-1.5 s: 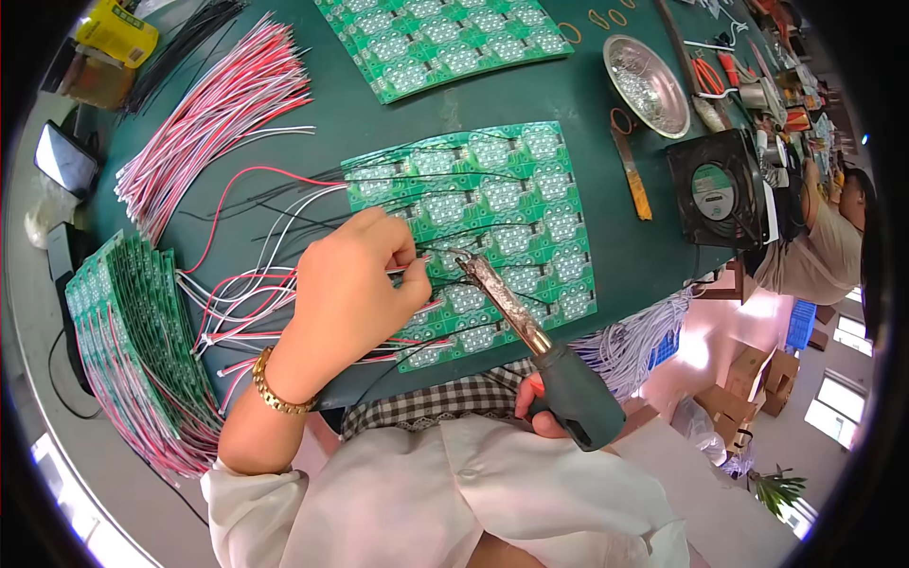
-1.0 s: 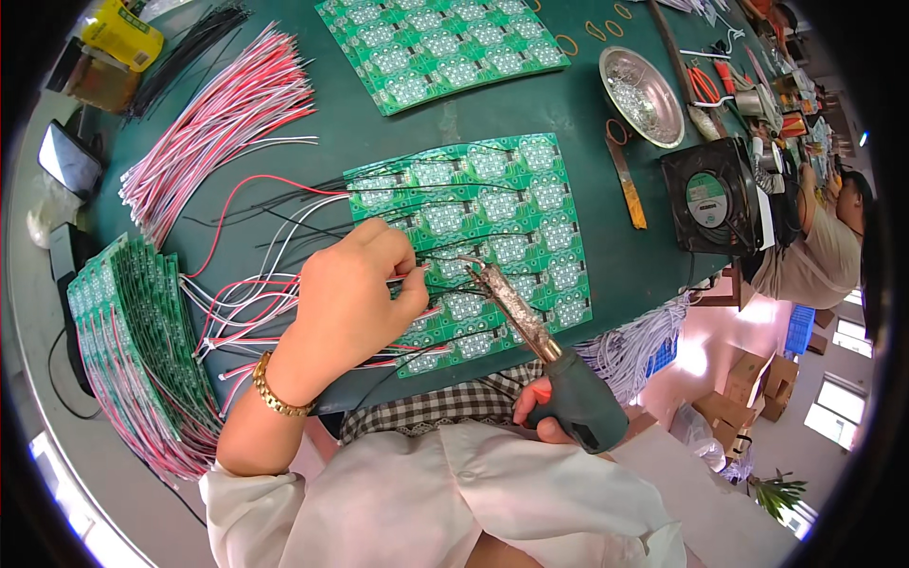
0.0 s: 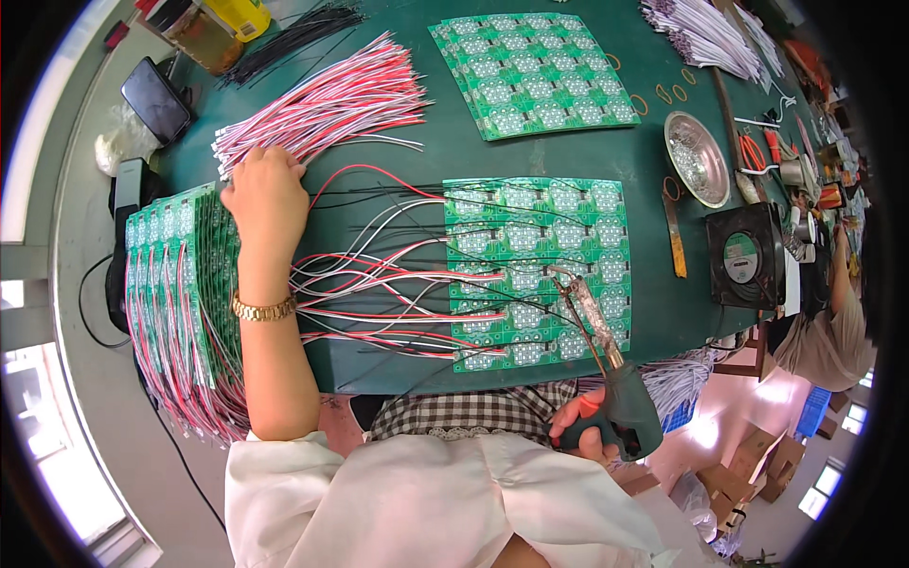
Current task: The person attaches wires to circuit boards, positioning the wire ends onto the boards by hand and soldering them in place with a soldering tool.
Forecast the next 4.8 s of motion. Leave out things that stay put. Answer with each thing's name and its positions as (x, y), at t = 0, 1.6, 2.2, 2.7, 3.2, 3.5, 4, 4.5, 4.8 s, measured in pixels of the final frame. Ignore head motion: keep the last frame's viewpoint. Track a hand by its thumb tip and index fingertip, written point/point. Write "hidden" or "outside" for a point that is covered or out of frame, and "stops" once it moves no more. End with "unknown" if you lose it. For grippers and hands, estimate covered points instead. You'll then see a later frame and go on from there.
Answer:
dark green soldering gun: (625, 389) (633, 368) (671, 373) (622, 355) (614, 364) (649, 363) (652, 362) (654, 370) (653, 387)
red and white wire pair: hidden (264, 222) (220, 259) (517, 360) (489, 360) (444, 372) (490, 348) (492, 361) (489, 362)
left hand: (291, 167)/(282, 166) (249, 183)/(255, 213) (179, 166)/(195, 179) (468, 356)/(494, 359) (515, 389)/(527, 391) (502, 398)/(494, 379) (534, 405)/(558, 377) (547, 393)/(559, 385) (548, 395)/(558, 381)
right hand: (585, 431)/(589, 393) (589, 407)/(601, 375) (625, 399)/(641, 370) (549, 395)/(587, 352) (539, 393)/(581, 358) (566, 376)/(600, 350) (572, 392)/(615, 356) (575, 404)/(619, 364) (573, 414)/(620, 378)

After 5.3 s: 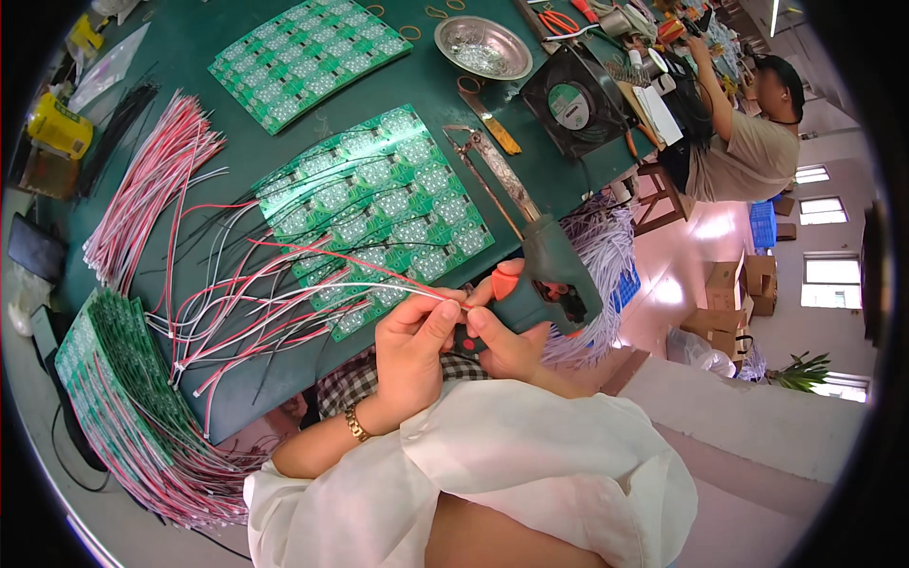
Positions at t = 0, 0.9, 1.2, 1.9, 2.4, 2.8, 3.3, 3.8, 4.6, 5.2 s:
dark green soldering gun: (547, 256) (564, 270) (551, 262) (491, 234) (490, 266) (478, 298) (461, 303) stops
red and white wire pair: (369, 281) (354, 271) (211, 324) (208, 240) (209, 246) (211, 246) (209, 250) (210, 249) (211, 263) (212, 255)
left hand: (447, 303)/(456, 295) (248, 246)/(254, 230) (97, 275)/(107, 234) (300, 228)/(309, 204) (299, 236)/(306, 208) stops
right hand: (474, 313)/(505, 264) (502, 306)/(531, 273) (501, 303)/(518, 268) (466, 304)/(466, 251) (459, 322)/(451, 308) (444, 345)/(437, 336) stops

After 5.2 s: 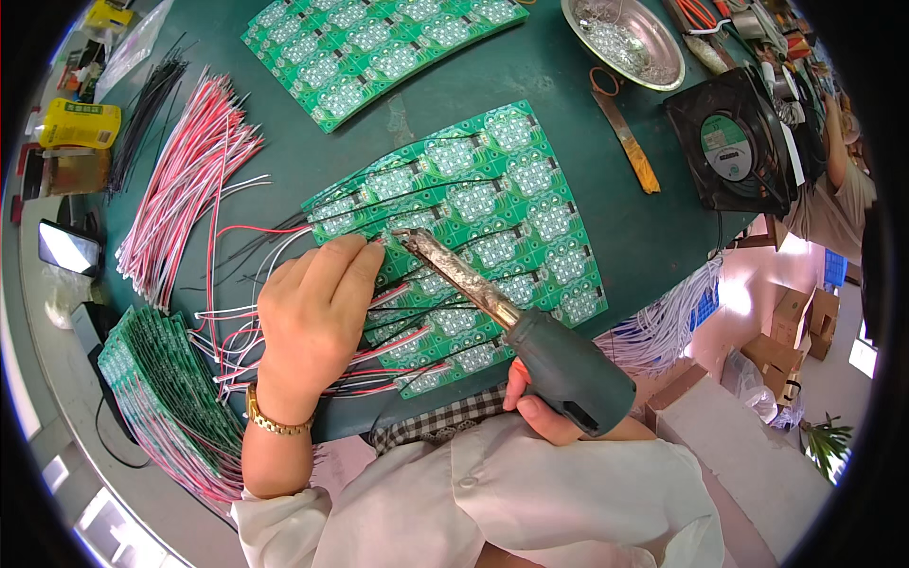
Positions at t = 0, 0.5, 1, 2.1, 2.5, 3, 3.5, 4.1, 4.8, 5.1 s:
dark green soldering gun: (554, 355) (545, 358) (562, 354) (557, 364) (552, 362) (597, 359) (565, 353) (546, 352) (569, 344) (570, 346)
red and white wire pair: (251, 308) (250, 306) (251, 305) (256, 303) (254, 305) (257, 302) (239, 313) (239, 321) (249, 322) (258, 322)
right hand: (515, 405)/(514, 384) (511, 410)/(509, 390) (513, 404)/(516, 386) (514, 406)/(518, 388) (511, 412)/(509, 379) (541, 413)/(535, 367) (524, 397)/(519, 375) (516, 401)/(512, 384) (522, 405)/(515, 357) (521, 402)/(516, 381)

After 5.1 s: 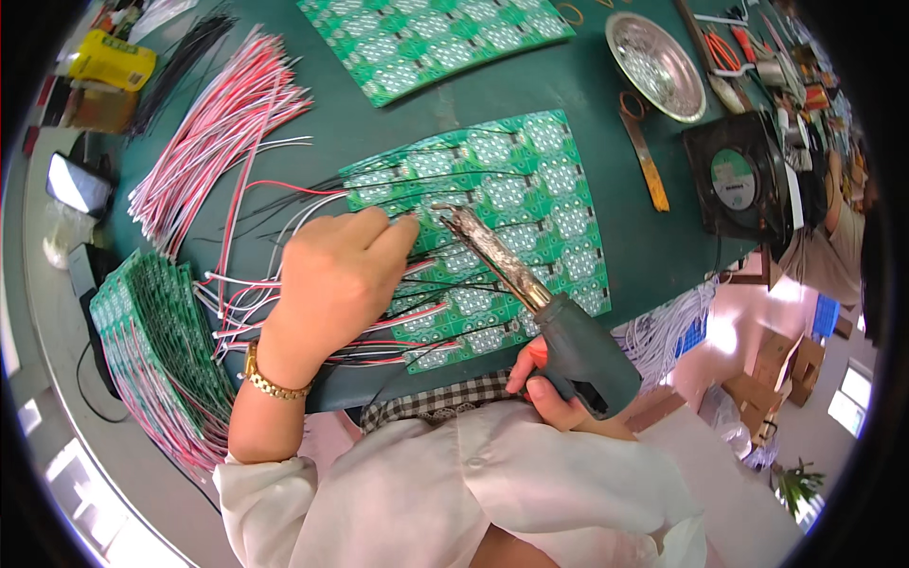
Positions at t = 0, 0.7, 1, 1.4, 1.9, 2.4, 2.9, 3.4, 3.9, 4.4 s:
dark green soldering gun: (575, 341) (589, 333) (589, 325) (591, 317) (505, 247) (551, 235) (590, 241) (638, 315) (610, 361) (660, 295)
red and white wire pair: (270, 283) (390, 227) stops
red and white wire pair: (239, 185) (182, 96) (145, 197) (109, 193) (203, 232) (288, 177) (298, 196) (321, 239) (346, 281) (131, 341)
left hand: (388, 246)/(410, 225) (185, 189)/(186, 190) (153, 218)/(150, 207) (144, 224)/(167, 225) (184, 210)/(211, 195) (404, 275)/(402, 211) (455, 286)/(445, 278) (226, 224)/(260, 194) (205, 206)/(219, 188) (67, 314)/(53, 302)
right hand: (524, 390)/(521, 368) (536, 380)/(542, 334) (540, 375)/(548, 326) (546, 373)/(551, 329) (422, 347)/(450, 259) (442, 314)/(482, 239) (466, 300)/(536, 226) (500, 362)/(552, 311) (508, 385)/(531, 359) (625, 325)/(638, 290)

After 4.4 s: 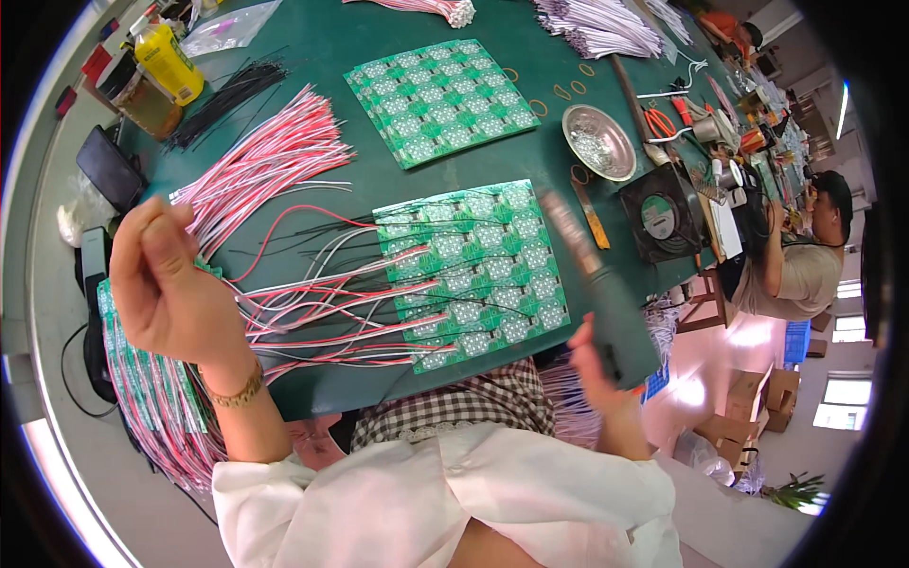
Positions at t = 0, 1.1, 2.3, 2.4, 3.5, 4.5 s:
dark green soldering gun: (614, 310) (562, 258) (534, 307) (534, 305) (559, 286) (545, 287)
red and white wire pair: (213, 273) (315, 221) stops
left hand: (163, 221)/(155, 203) (409, 226)/(421, 216) stops
right hand: (589, 334)/(596, 310) (541, 331)/(533, 285) (515, 370)/(509, 355) (514, 366)/(509, 351) (562, 348)/(521, 307) (544, 353)/(517, 332)

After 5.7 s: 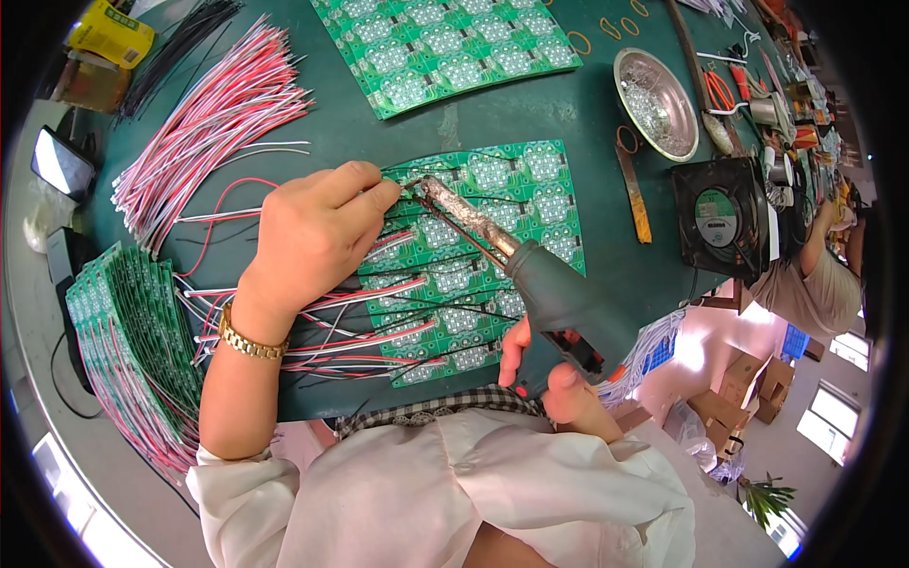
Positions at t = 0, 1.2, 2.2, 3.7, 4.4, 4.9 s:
dark green soldering gun: (551, 290) (591, 279) (570, 280) (584, 276) (592, 271) (593, 264)
red and white wire pair: (253, 213) (255, 215) (257, 219) (259, 211) (291, 197) (291, 197)
left hand: (372, 203)/(392, 191) (380, 196)/(388, 189) (382, 191)/(375, 187) (386, 196)/(376, 191) (199, 178)/(196, 171) (152, 165)/(148, 168)
right hand: (567, 383)/(515, 339) (610, 368)/(537, 298) (593, 369)/(520, 310) (613, 362)/(537, 300) (617, 350)/(540, 292) (622, 341)/(546, 284)

